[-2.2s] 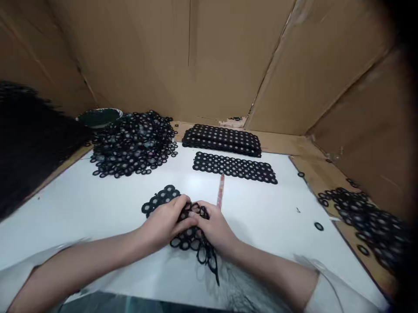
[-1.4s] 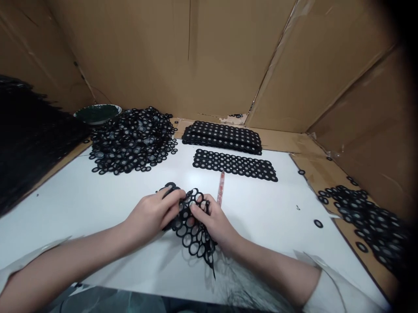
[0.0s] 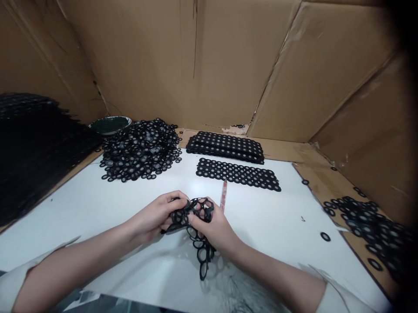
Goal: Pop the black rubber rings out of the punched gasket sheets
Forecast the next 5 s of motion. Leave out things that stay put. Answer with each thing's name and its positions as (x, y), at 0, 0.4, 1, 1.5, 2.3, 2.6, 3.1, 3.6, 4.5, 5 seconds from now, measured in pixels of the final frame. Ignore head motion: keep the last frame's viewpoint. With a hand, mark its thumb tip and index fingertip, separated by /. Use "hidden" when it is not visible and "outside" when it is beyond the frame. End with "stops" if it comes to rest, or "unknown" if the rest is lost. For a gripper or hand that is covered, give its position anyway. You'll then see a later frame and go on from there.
black punched rubber gasket sheet: (194, 223) (197, 221) (192, 230) (181, 232) (182, 239) (181, 238) (179, 237) (179, 241) (201, 241) (213, 249)
small black rubber ring: hidden hidden hidden (199, 222) (190, 215) (186, 211) (178, 209) hidden hidden hidden
left hand: (190, 199)/(189, 207) (190, 194)/(187, 198) unknown
right hand: (191, 215)/(196, 211) (191, 215)/(202, 208) (203, 222)/(205, 225) (188, 265)/(183, 265) (189, 269)/(184, 267) (188, 269)/(182, 265) (191, 266)/(184, 265) (198, 259)/(183, 242) (198, 231)/(200, 213) (200, 216)/(203, 212)

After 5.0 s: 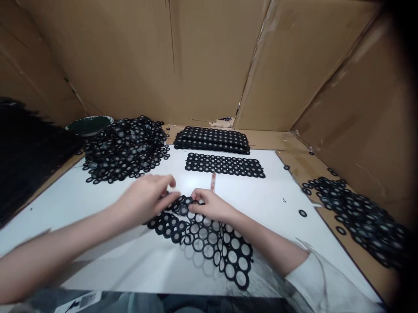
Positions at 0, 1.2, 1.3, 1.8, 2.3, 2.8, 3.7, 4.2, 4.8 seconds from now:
black punched rubber gasket sheet: (202, 237) (201, 245) (201, 245) (199, 246) (199, 245) (195, 244) stops
left hand: (176, 189)/(171, 185) (184, 205)/(184, 201) (185, 205)/(185, 202) (171, 187)/(173, 187) (186, 200)/(187, 201) (185, 194)/(181, 200) (174, 190)/(174, 190) stops
right hand: (189, 208)/(192, 204) (185, 204)/(185, 210) (185, 205)/(185, 209) (186, 207)/(184, 205) (187, 207)/(186, 207) (183, 205)/(184, 205) (183, 206)/(187, 200) (186, 199)/(182, 198) (183, 199)/(184, 206)

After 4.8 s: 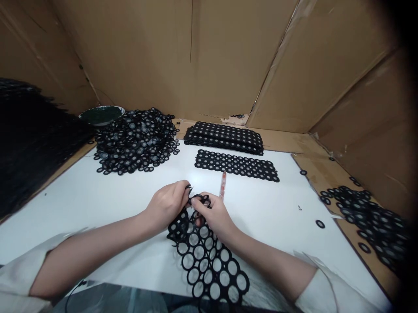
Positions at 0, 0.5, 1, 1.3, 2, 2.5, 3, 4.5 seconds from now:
handful of black rubber rings: hidden hidden (176, 176) (184, 185) (185, 188) (186, 190) hidden hidden
left hand: (186, 190)/(188, 187) (199, 202)/(196, 197) (174, 173)/(176, 174) (185, 189)/(186, 187) (190, 185)/(190, 193) (188, 194)/(188, 190) (198, 199)/(202, 197) (200, 203)/(200, 199)

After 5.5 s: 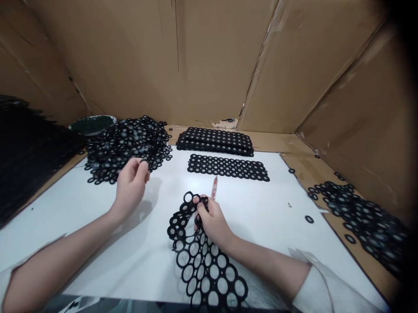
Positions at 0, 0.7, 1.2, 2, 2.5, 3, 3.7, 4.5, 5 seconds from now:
black punched rubber gasket sheet: (201, 254) (200, 250) (200, 244) (204, 252) (203, 255) (201, 252) (199, 255) stops
handful of black rubber rings: (144, 162) hidden hidden hidden hidden (151, 168) hidden hidden hidden
left hand: (157, 172)/(160, 176) (188, 208)/(192, 201) (180, 188)/(180, 186) (181, 195)/(177, 202) (180, 207)/(183, 204) (158, 176)/(161, 177) (177, 206)/(181, 200) (184, 206)/(183, 212) (182, 205)/(185, 208)
right hand: (196, 201)/(192, 203) (184, 212)/(194, 202) (189, 205)/(189, 201) (187, 209)/(188, 210) (187, 206)/(189, 208) (188, 205)/(190, 210) (184, 214)/(184, 206) (184, 215)/(189, 213) (187, 211)/(190, 211)

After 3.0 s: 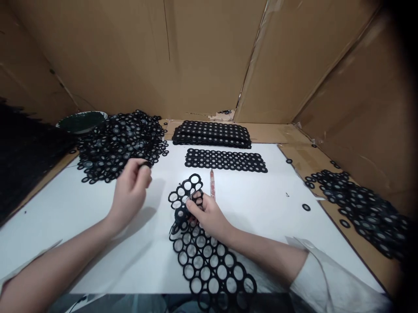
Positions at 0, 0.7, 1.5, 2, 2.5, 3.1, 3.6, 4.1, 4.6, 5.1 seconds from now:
black punched rubber gasket sheet: (201, 245) (200, 248) (197, 249) (197, 247) (196, 246) (196, 244) (193, 242) (192, 246) (191, 245) (193, 242)
handful of black rubber rings: (146, 164) hidden hidden hidden hidden (166, 186) hidden hidden hidden hidden
left hand: (153, 173)/(156, 173) (175, 202)/(178, 196) (182, 202)/(182, 208) (180, 201)/(183, 203) (179, 208)/(185, 199) (162, 189)/(167, 182) (181, 197)/(181, 202) (179, 206)/(179, 205) (181, 205)/(179, 208) (173, 197)/(171, 199)
right hand: (187, 200)/(189, 205) (183, 209)/(182, 201) (182, 210)/(187, 208) (185, 206)/(189, 206) (187, 200)/(192, 199) (190, 197)/(196, 197) (186, 205)/(191, 196) (189, 195)/(188, 207) (184, 205)/(184, 198) (185, 205)/(187, 201)

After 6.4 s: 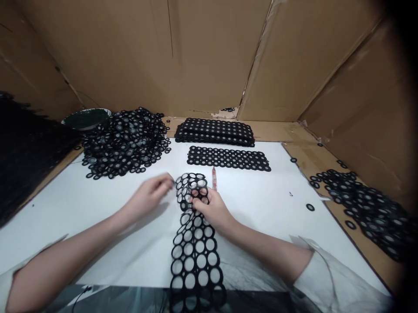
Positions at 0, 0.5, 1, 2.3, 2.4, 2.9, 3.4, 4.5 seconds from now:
black punched rubber gasket sheet: (195, 239) (195, 238) (196, 237) (117, 195) (74, 176) outside outside hidden
left hand: (171, 180)/(171, 189) (180, 203)/(179, 204) (125, 144)/(131, 149) (29, 229)/(12, 194) outside unknown
right hand: (192, 200)/(193, 196) (191, 197)/(199, 196) (193, 200)/(199, 198) (149, 173)/(157, 172) (119, 138)/(134, 137) outside outside (216, 199)/(213, 195)

